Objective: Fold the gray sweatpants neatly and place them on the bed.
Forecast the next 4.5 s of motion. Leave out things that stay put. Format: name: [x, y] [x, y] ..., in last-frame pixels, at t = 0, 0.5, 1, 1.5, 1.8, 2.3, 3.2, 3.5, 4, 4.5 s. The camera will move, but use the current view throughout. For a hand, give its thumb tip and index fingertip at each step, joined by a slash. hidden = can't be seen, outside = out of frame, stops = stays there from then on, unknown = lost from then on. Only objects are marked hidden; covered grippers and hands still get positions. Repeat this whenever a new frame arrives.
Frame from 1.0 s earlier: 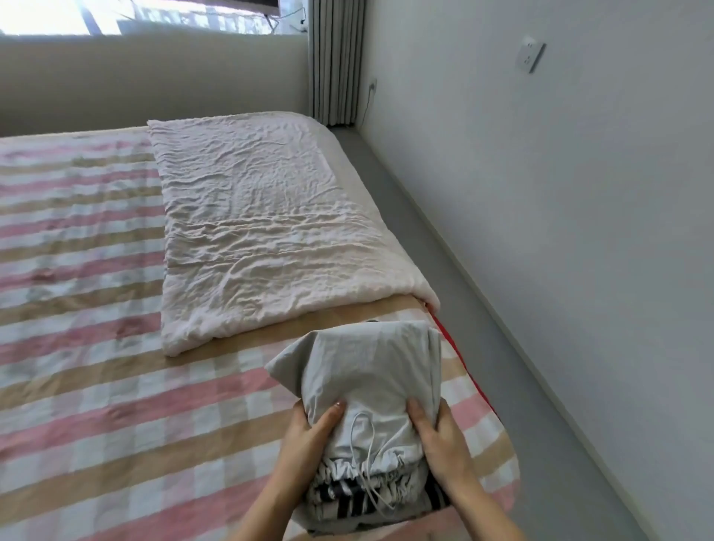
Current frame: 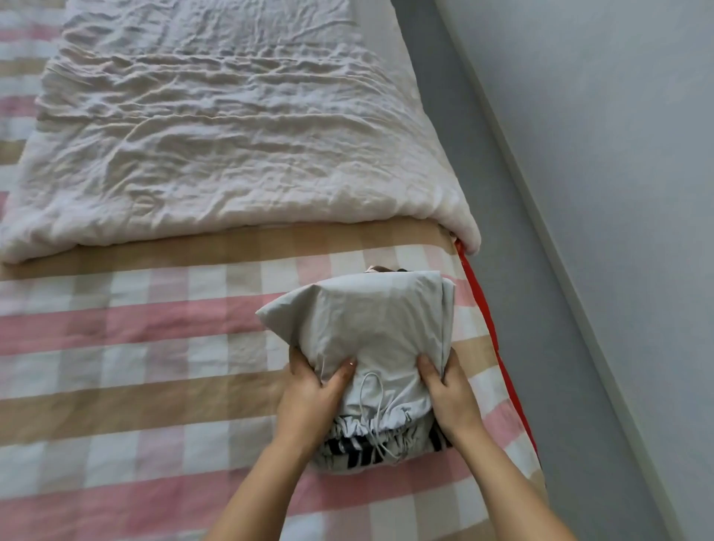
stack of folded clothes topped with gray sweatpants: [374, 363] [355, 360] [362, 355] stops
left hand: [352, 356]/[303, 335] [387, 360]/[378, 307] [347, 359]/[342, 310] outside unknown
right hand: [413, 351]/[422, 341] [386, 325]/[394, 288] [378, 327]/[393, 278] outside unknown

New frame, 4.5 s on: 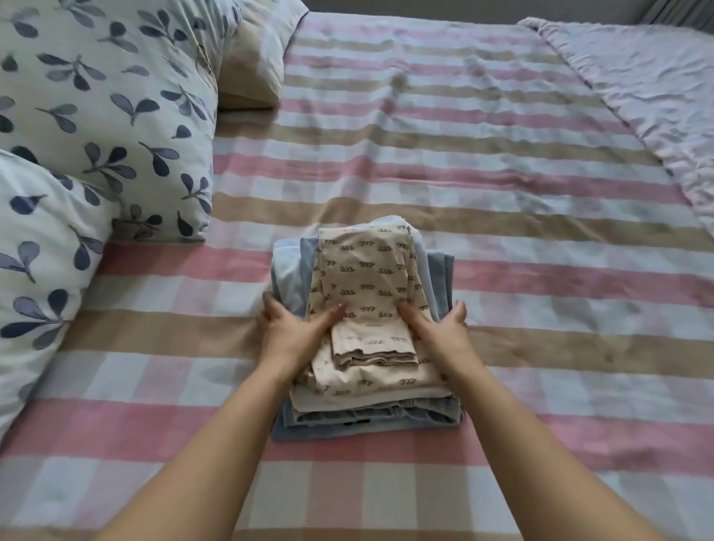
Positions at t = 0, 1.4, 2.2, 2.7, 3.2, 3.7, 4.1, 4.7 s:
stack of folded cream patterned and blue clothes: [366, 323] hidden hidden hidden hidden hidden hidden outside

